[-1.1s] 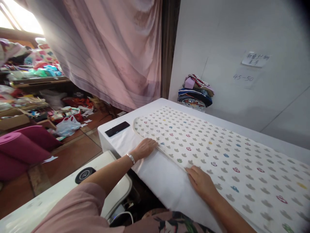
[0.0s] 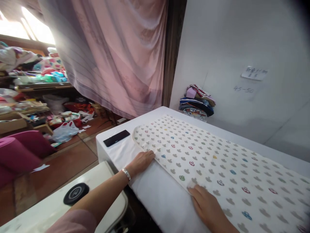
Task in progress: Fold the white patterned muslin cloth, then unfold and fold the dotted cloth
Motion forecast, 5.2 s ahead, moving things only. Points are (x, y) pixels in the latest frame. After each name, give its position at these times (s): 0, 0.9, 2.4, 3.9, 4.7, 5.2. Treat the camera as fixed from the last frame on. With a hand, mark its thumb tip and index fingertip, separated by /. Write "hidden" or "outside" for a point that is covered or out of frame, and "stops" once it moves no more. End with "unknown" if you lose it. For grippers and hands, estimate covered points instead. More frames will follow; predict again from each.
white patterned muslin cloth: (223, 172) (230, 176) (230, 180) (218, 171) (218, 171) (221, 176)
left hand: (152, 158)/(153, 159) (152, 155)/(152, 155) (158, 168)/(158, 169) (155, 161)/(156, 162) (134, 137)/(130, 137) (132, 135)/(131, 139)
right hand: (194, 197)/(188, 192) (189, 184)/(184, 175) (185, 184)/(181, 185) (176, 180)/(171, 177) (177, 180)/(170, 176) (174, 181)/(170, 178)

